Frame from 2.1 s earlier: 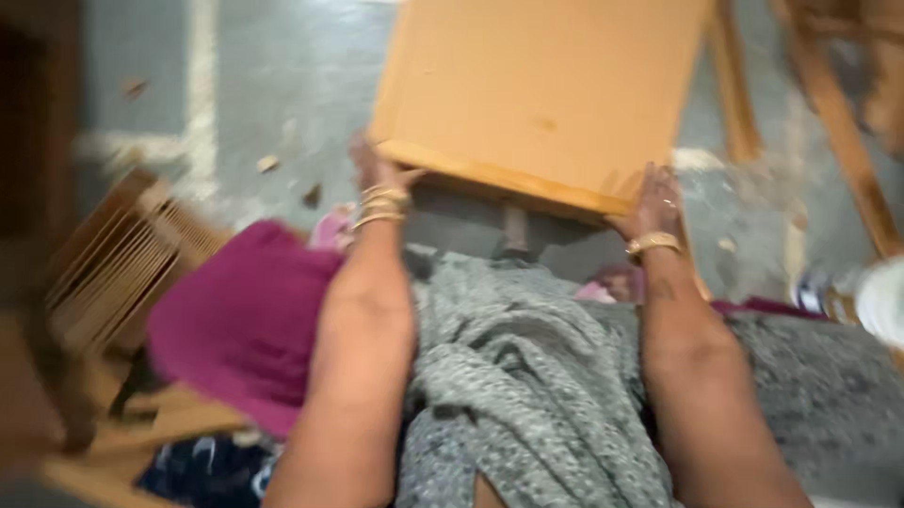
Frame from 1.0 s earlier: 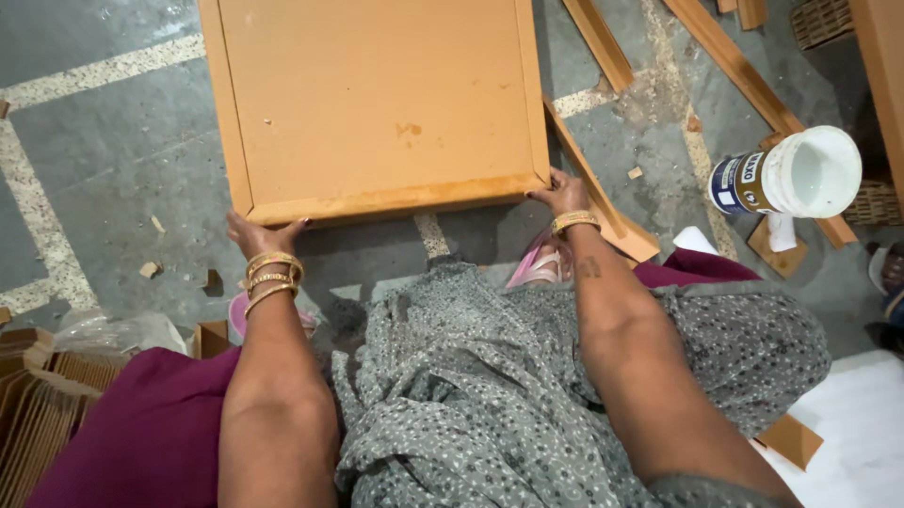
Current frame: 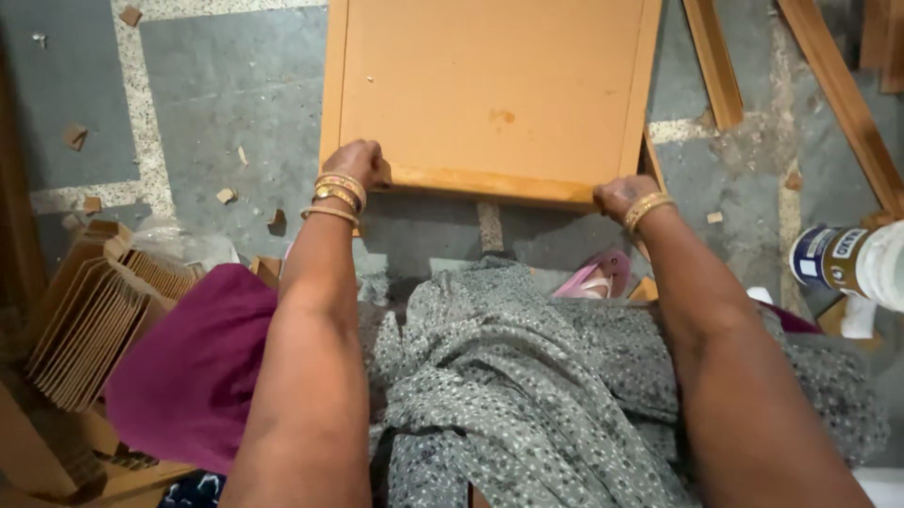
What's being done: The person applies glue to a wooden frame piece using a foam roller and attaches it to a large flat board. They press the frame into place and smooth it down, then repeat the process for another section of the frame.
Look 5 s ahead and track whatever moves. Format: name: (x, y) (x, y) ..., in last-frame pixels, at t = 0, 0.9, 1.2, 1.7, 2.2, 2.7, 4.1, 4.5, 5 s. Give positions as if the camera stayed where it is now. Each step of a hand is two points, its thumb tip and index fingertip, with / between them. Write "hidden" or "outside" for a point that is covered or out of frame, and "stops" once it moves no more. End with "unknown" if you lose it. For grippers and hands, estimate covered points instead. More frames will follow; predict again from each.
white foam strip: (760, 296) (760, 296) (760, 296) (760, 296) (760, 296) (785, 350) outside outside (865, 376)
small brown cardboard corner piece: hidden hidden hidden hidden (581, 214) (623, 209) (760, 272) (702, 220) (681, 220)
left hand: (384, 178)/(374, 163) (386, 155)/(374, 138) (337, 194)/(331, 196) (407, 238)/(402, 234) (574, 209)/(577, 210) (607, 215)/(611, 207) (745, 306)/(765, 258) (702, 252)/(705, 211) (683, 243)/(694, 208)
right hand: (600, 196)/(608, 209) (568, 174)/(574, 166) (557, 167)/(559, 167) (549, 199)/(553, 193) outside (797, 342)/(783, 349) outside (769, 302)/(834, 295) (768, 290)/(824, 273)

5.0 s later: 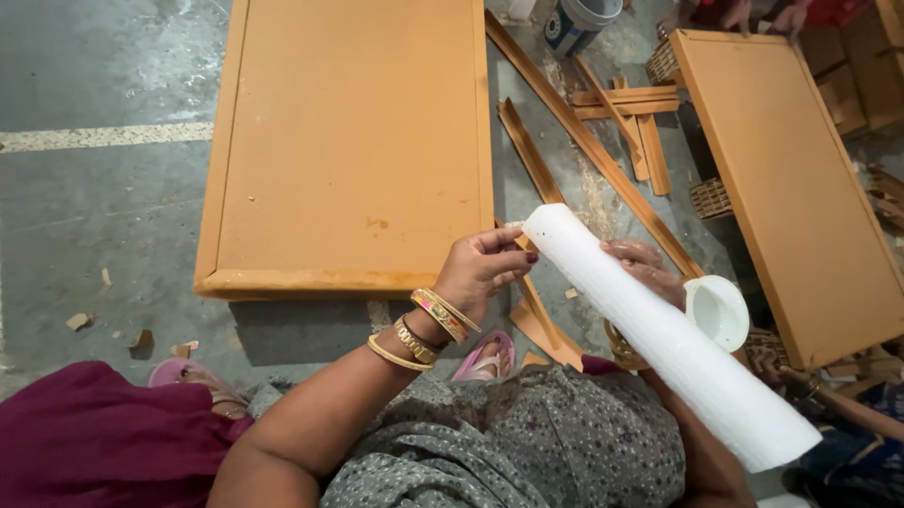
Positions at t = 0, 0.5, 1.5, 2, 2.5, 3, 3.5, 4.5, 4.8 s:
white foam strip: (664, 332) (736, 271) (670, 345) (736, 225) (705, 256) (696, 234) (730, 209) (661, 196) (685, 194)
small brown cardboard corner piece: (524, 241) (523, 238) (511, 239) (521, 239) (505, 245) (511, 250) (522, 253) (511, 263) (502, 254)
left hand: (527, 257)/(532, 232) (524, 265)/(523, 227) (523, 262)/(518, 223) (521, 267)/(522, 228) (524, 264)/(517, 238) (532, 272)/(523, 245) (515, 281)/(522, 238) (506, 288)/(513, 252) (493, 274)/(497, 239)
right hand: (590, 281)/(617, 258) (624, 262)/(652, 238) (582, 287)/(600, 275) (660, 244)/(678, 222) (580, 262)/(589, 248) (612, 256)/(629, 239) (702, 243)/(695, 208) (601, 258)/(610, 222) (593, 264)/(600, 240)

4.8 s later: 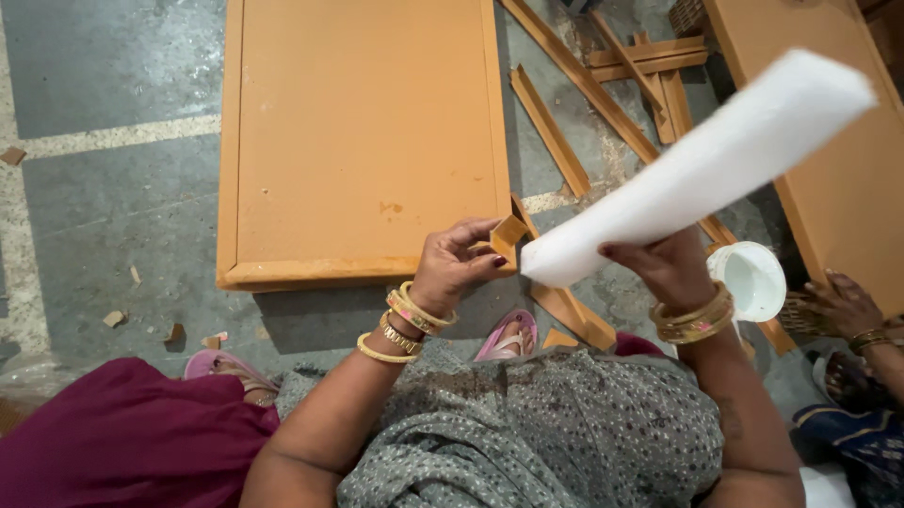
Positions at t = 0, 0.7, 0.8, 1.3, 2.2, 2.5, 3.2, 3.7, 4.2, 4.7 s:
white foam strip: (699, 172) (646, 177) (631, 181) (722, 208) (654, 302) (640, 305) (690, 328) (643, 350) (702, 260) (674, 335)
left hand: (498, 260)/(502, 224) (521, 265)/(512, 224) (520, 265)/(512, 226) (504, 252)/(509, 229) (494, 237)/(501, 227) (494, 241)/(503, 227) (510, 251)/(504, 214) (517, 255)/(508, 215) (502, 259)/(507, 221) (501, 255)/(503, 222)
right hand: (602, 248)/(609, 223) (552, 248)/(562, 223) (548, 249)/(556, 224) (616, 215)/(639, 197) (580, 270)/(590, 242) (575, 267)/(594, 240) (578, 287)/(592, 266) (584, 297)/(598, 262) (608, 266)/(642, 230) (558, 299)/(571, 271)

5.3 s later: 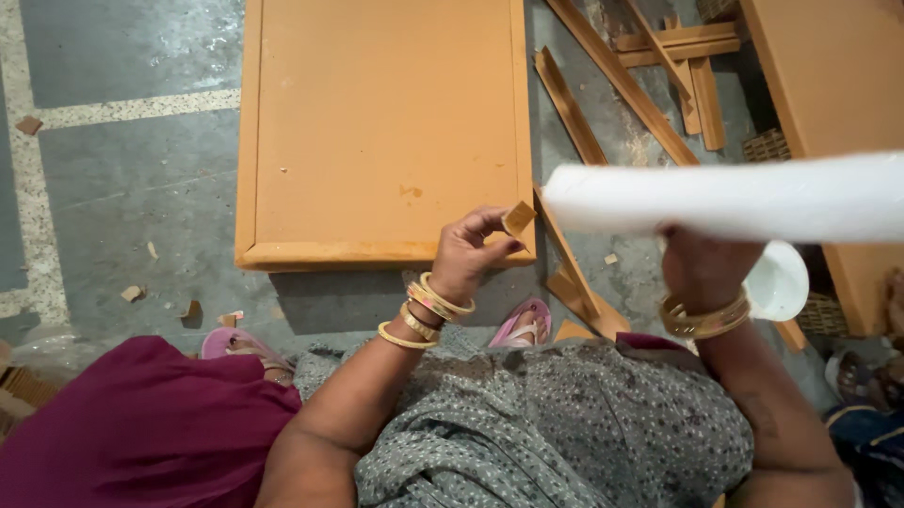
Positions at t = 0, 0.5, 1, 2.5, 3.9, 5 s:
white foam strip: (727, 200) (795, 269) (618, 295) stops
small brown cardboard corner piece: (517, 217) (505, 210) (411, 197) (612, 228) (393, 255) hidden
left hand: (513, 239)/(516, 214) (496, 224)/(506, 200) (413, 206)/(410, 195) (391, 249)/(387, 251) (384, 247)/(377, 244) (386, 223)/(361, 249)
right hand: (673, 217)/(711, 184) (757, 260)/(757, 255) (646, 245)/(642, 250) (620, 209)/(626, 203) (395, 251)/(402, 262) (399, 241)/(411, 237)

